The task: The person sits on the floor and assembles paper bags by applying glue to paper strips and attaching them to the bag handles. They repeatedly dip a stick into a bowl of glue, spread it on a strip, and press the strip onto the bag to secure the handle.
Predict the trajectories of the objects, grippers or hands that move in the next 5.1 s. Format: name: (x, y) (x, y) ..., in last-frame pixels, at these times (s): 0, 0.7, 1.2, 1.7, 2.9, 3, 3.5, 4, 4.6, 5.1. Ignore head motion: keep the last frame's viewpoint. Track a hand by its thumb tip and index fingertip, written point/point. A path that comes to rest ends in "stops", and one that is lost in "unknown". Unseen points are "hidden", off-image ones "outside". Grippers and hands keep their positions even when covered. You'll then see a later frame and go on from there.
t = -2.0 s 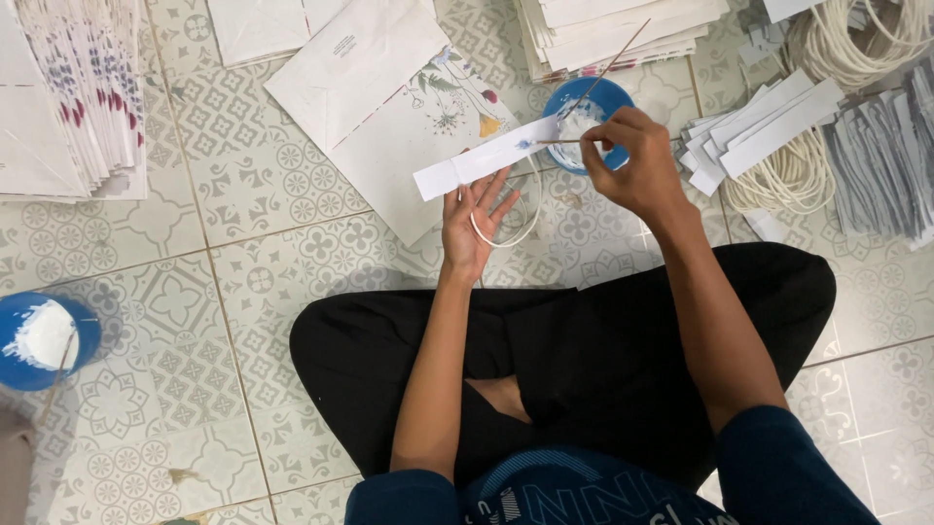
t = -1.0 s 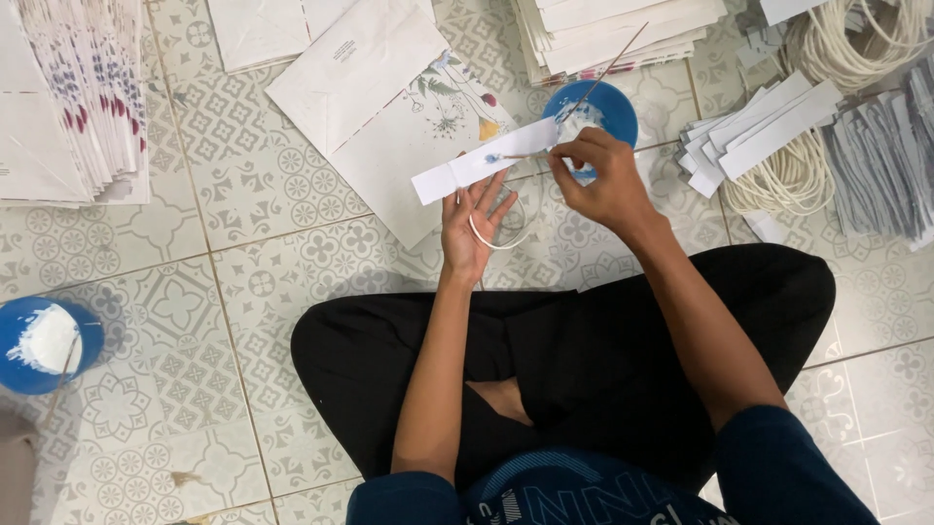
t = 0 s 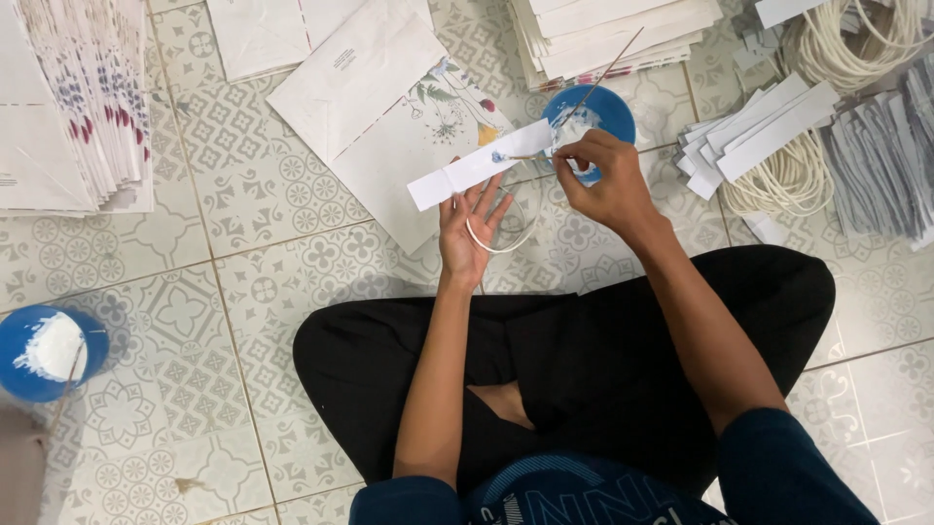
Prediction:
thin glue stick: (541, 156) (571, 144) (630, 128) (617, 140) (567, 142) (574, 137) (615, 109) (598, 130) stops
left hand: (457, 189)/(458, 163) (454, 187)/(457, 163) (454, 189)/(450, 157) (454, 189)/(451, 158) (450, 186)/(455, 164) (451, 186)/(455, 163) (442, 189)/(441, 162) stops
right hand: (561, 159)/(557, 160) (584, 146)/(582, 148) (647, 132)/(644, 130) (641, 143)/(639, 142) (582, 142)/(582, 142) (595, 137)/(593, 136) (634, 114)/(635, 114) (613, 137)/(606, 130) (611, 143)/(605, 139) (619, 138)/(616, 136)

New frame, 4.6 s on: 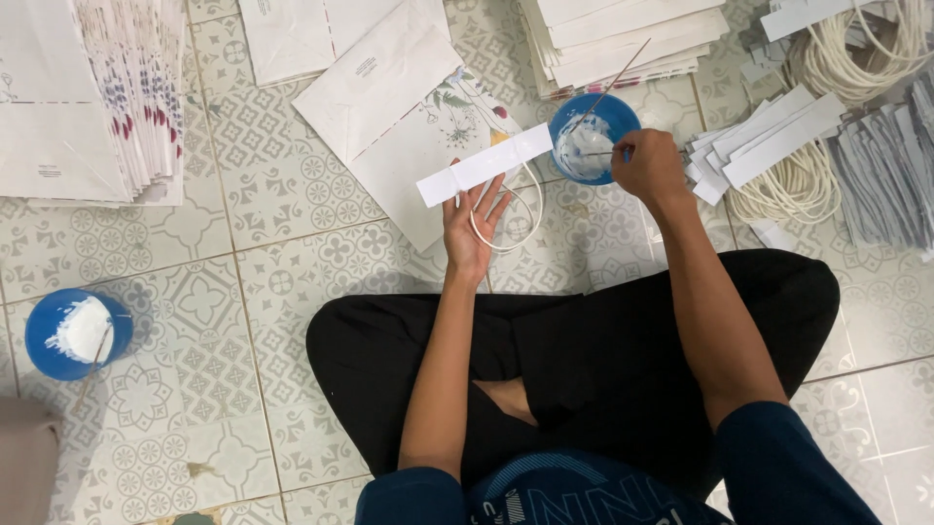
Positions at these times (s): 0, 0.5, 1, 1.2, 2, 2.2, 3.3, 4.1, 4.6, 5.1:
white paper strip with cord handle: (485, 165) (481, 165) (506, 168) (513, 170) (513, 173) (513, 172) (518, 172) (494, 166) (496, 166) (511, 171)
thin glue stick: (607, 152) (611, 148) (563, 156) (526, 173) (516, 181) (524, 175) (527, 171) (604, 154) (610, 159) (584, 148)
left hand: (459, 187)/(457, 163) (463, 188)/(455, 167) (484, 192)/(475, 168) (492, 194)/(483, 169) (495, 196)/(487, 171) (493, 195)/(484, 168) (494, 194)/(486, 167) (479, 193)/(463, 166) (479, 192)/(464, 166) (494, 194)/(484, 167)
right hand: (623, 154)/(617, 151) (631, 150)/(628, 148) (584, 159)/(583, 155) (544, 175)/(543, 171) (537, 179)/(533, 180) (542, 170)/(541, 175) (547, 173)/(545, 173) (624, 157)/(621, 161) (634, 159)/(631, 161) (604, 151)/(598, 149)

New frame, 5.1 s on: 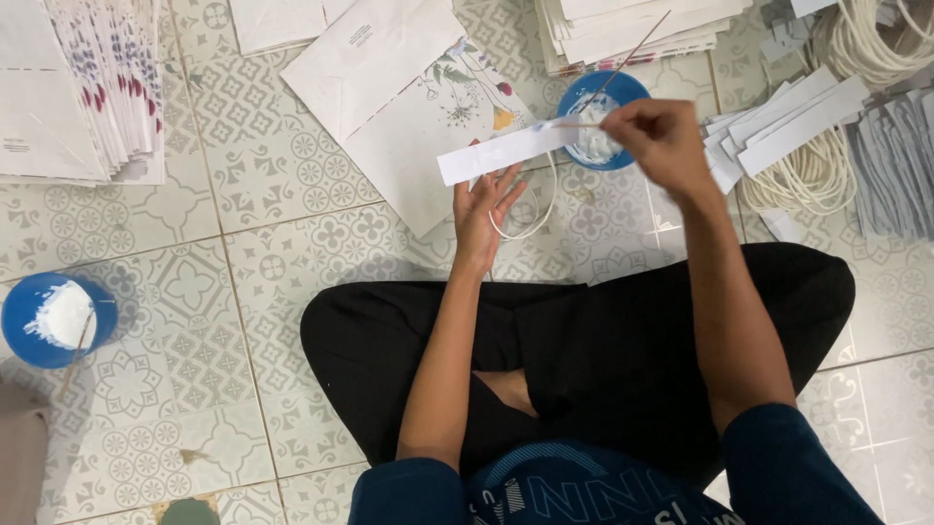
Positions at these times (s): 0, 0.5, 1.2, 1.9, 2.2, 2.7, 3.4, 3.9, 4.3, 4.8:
thin glue stick: (587, 125) (527, 157) (515, 162) (512, 164) (515, 159) (532, 151) (509, 160) (532, 147) (518, 155) (526, 151)
left hand: (489, 176)/(478, 145) (495, 178)/(483, 146) (493, 177)/(483, 149) (490, 175)/(475, 146) (487, 177)/(472, 149) (486, 175)/(473, 148) (487, 176)/(471, 148) (477, 172)/(459, 144) (474, 172)/(453, 142) (470, 174)/(449, 143)
right hand: (608, 129)/(603, 126) (547, 153)/(547, 148) (539, 160)/(536, 158) (534, 163)/(532, 160) (535, 161)/(533, 158) (555, 150)/(550, 150) (528, 162)/(527, 162) (551, 150)/(548, 150) (535, 157)/(533, 157) (544, 152)/(541, 152)

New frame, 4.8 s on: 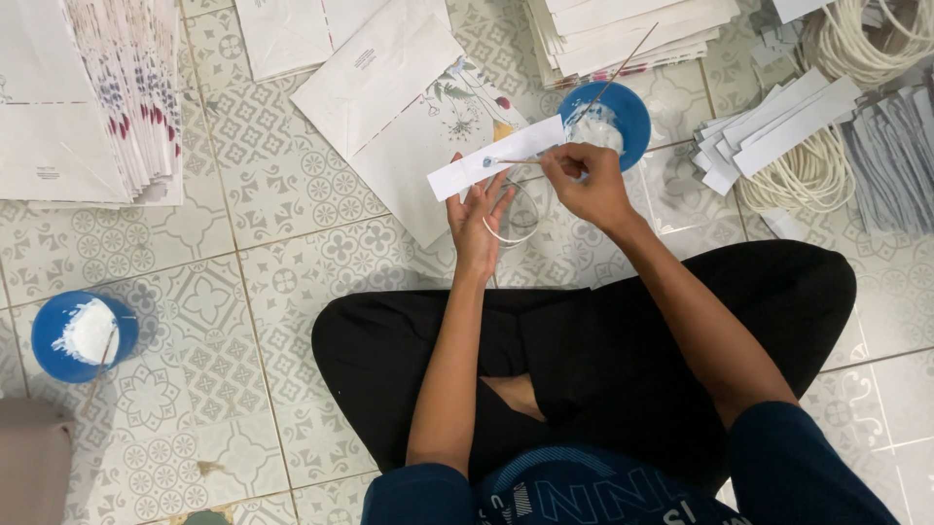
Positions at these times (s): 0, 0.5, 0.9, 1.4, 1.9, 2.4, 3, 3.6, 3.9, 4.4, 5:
white paper strip with cord handle: (496, 157) (487, 154) (475, 155) (463, 152) (545, 70) (616, 24) (643, 13) (623, 33) (622, 42) (620, 45) (636, 44)
thin glue stick: (531, 162) (551, 144) (617, 119) (621, 143) (639, 154) stops
floral paper bag: (412, 118) (412, 118) (412, 118) (412, 118) (406, 124) (414, 118) (392, 99) (410, 113) (412, 123) (412, 116) (424, 112)
left hand: (477, 185)/(457, 157) (468, 185)/(445, 158) (456, 186)/(433, 162) (443, 186)/(426, 166) (484, 219)/(453, 195) (426, 229)/(407, 223) (444, 142)/(433, 115) (416, 243)/(422, 208) (408, 239)/(427, 231) (404, 239)/(423, 230) (412, 218)/(428, 207)
right hand: (548, 162)/(546, 163) (572, 150)/(568, 150) (622, 122)/(617, 122) (616, 138)/(614, 126) (610, 112)/(593, 110) (673, 78)/(659, 76) (707, 60)/(697, 56) (673, 74)/(663, 73) (664, 82)/(649, 84) (665, 81)/(651, 85) (674, 83)/(662, 87)

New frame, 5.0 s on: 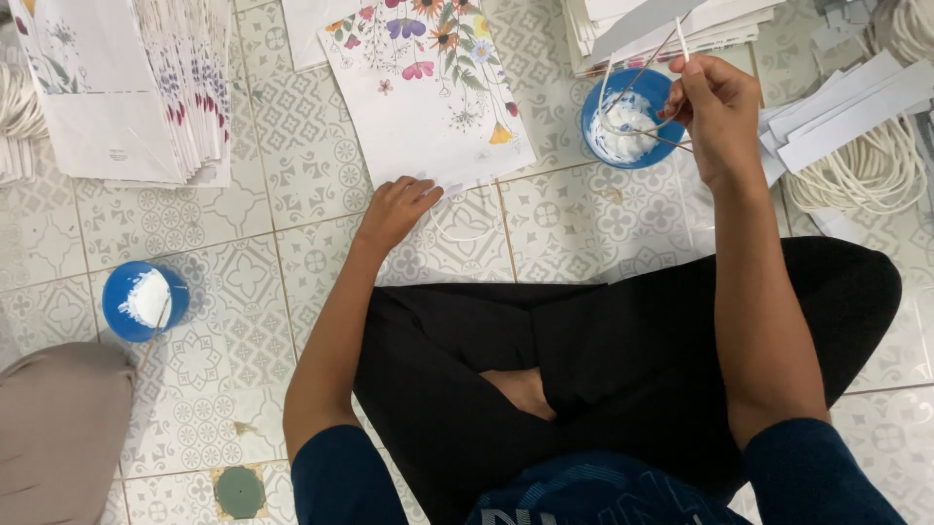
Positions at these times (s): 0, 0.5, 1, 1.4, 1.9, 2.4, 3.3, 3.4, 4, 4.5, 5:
white paper strip with cord handle: (645, 20) (648, 30) (473, 216) (485, 185) (493, 171) (499, 176) (501, 182) stops
floral paper bag: (429, 93) (433, 87) (429, 101) (423, 105) (437, 112) (438, 116) (442, 122) stops
left hand: (420, 198)/(435, 188) (424, 160)/(423, 138) (419, 156)/(420, 149) (426, 164)/(432, 156) (450, 177)/(455, 168) (460, 192)/(461, 183) (461, 197)/(461, 192) stops
right hand: (686, 64)/(672, 68) (656, 111)/(643, 111) (539, 251)/(526, 260) (521, 221)/(525, 230) (492, 222)/(494, 213) (510, 238)/(506, 229) stops

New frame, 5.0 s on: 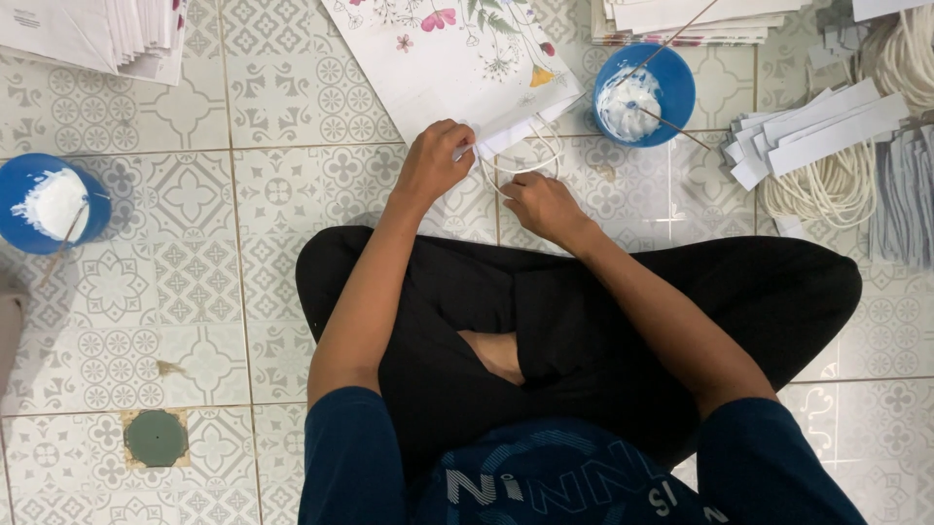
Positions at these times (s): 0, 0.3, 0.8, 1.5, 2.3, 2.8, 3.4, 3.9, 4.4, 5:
white paper strip with cord handle: (506, 140) (506, 139) (508, 142) (525, 168) (528, 162) (528, 158) (504, 169) (501, 178) stops
floral paper bag: (452, 58) (454, 59) (454, 59) (454, 62) (458, 64) (458, 64) (460, 47) (479, 44) (475, 47) (478, 37)
left hand: (466, 149)/(469, 144) (468, 148)/(470, 144) (468, 151)/(469, 147) (496, 201)/(504, 189) (541, 223)/(528, 199) (547, 213)/(540, 201) (476, 141)/(467, 143) (475, 146)/(466, 143) (469, 149)/(465, 147) (462, 153)/(463, 150)
right hand: (508, 202)/(504, 193) (510, 202)/(505, 192) (507, 207)/(506, 196) (550, 195)/(554, 170) (558, 162)/(556, 149) (563, 160)/(559, 145) (495, 169)/(487, 133) (480, 189)/(480, 142) (488, 185)/(496, 141) (480, 158)/(475, 129)

